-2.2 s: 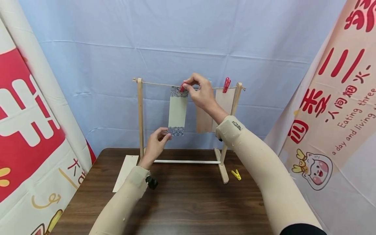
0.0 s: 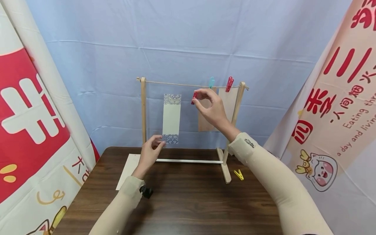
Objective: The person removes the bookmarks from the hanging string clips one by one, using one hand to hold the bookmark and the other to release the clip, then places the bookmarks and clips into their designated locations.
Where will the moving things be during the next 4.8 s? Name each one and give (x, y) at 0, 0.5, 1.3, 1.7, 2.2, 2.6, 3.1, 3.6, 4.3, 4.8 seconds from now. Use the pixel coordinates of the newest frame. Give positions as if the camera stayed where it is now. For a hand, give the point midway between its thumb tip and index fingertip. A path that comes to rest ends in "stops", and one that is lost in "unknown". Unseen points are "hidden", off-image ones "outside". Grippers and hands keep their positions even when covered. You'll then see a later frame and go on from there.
pale green bookmark with blue patterned ends: (172, 119) (168, 123) (164, 128) (162, 131) (160, 134) (156, 137) (153, 140) (152, 143) (148, 149) (140, 152)
red clothespin: (194, 98) (200, 106) (207, 117) (209, 122) (212, 128) (215, 132) (221, 137) (224, 141) (230, 148) (236, 152)
left hand: (169, 140) (166, 144) (163, 149) (161, 152) (158, 155) (156, 158) (152, 161) (150, 164) (145, 169) (137, 173)
right hand: (199, 96) (204, 105) (211, 116) (213, 121) (216, 128) (219, 132) (224, 136) (228, 141) (233, 148) (238, 153)

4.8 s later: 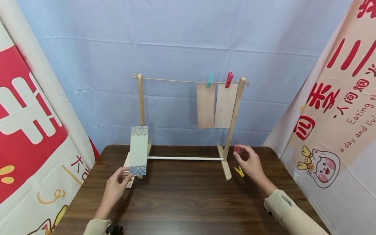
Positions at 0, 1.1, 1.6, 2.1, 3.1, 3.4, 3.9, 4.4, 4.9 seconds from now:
pale green bookmark with blue patterned ends: (139, 151) (125, 158) (125, 163) (125, 166) (127, 171) stops
red clothespin: (236, 149) (244, 156) (247, 158) (249, 161) (250, 165) stops
left hand: (136, 172) (121, 177) (120, 181) (120, 184) (120, 187) stops
right hand: (239, 151) (246, 156) (248, 158) (249, 160) (252, 165) stops

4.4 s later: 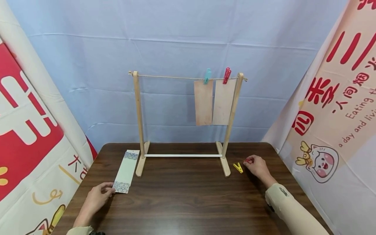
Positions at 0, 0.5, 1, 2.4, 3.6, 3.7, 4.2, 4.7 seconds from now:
red clothespin: (248, 162) (246, 163) (246, 164) hidden (247, 169) stops
left hand: (119, 186) (118, 186) (118, 187) (118, 187) (123, 177) (124, 176) (129, 173) (134, 169)
right hand: (250, 162) (249, 163) (248, 163) (248, 154) (242, 148) (242, 148) (240, 146) (239, 144)

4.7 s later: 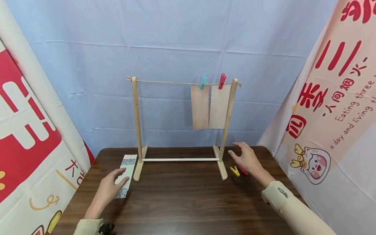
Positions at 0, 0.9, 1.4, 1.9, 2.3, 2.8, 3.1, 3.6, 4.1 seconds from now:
left hand: (132, 173) (141, 166) (146, 163) (151, 159) (160, 158) (167, 155) (169, 152) (172, 148) (174, 143)
right hand: (235, 147) (233, 141) (230, 136) (227, 131) (225, 126) (223, 121) (221, 117) (218, 112) (216, 108)

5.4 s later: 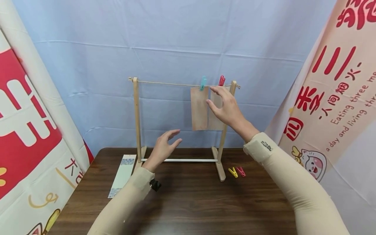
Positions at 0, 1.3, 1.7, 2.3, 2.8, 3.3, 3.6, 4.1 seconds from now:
left hand: (185, 136) (194, 130) (196, 129) (199, 130) (200, 131) (199, 134) stops
right hand: (213, 95) (211, 86) (209, 83) stops

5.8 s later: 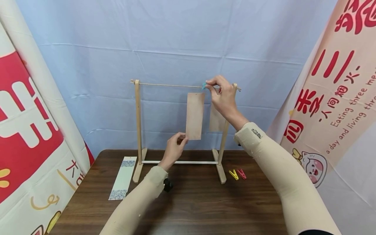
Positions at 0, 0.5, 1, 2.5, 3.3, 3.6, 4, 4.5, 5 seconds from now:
tan paper bookmark: (194, 116) (191, 118) (188, 119) (174, 128) (167, 136) (165, 138) (162, 141) (158, 144) (154, 147)
teal clothespin: (204, 86) (206, 85) (207, 87) (216, 108) (219, 120) (219, 124) (221, 128) (224, 131) (227, 135)
left hand: (193, 138) (190, 139) (187, 140) (174, 150) (167, 157) (166, 159) (162, 162) (158, 165) (153, 168)
right hand: (210, 84) (212, 84) (213, 87) (219, 108) (222, 120) (223, 124) (224, 128) (227, 132) (231, 136)

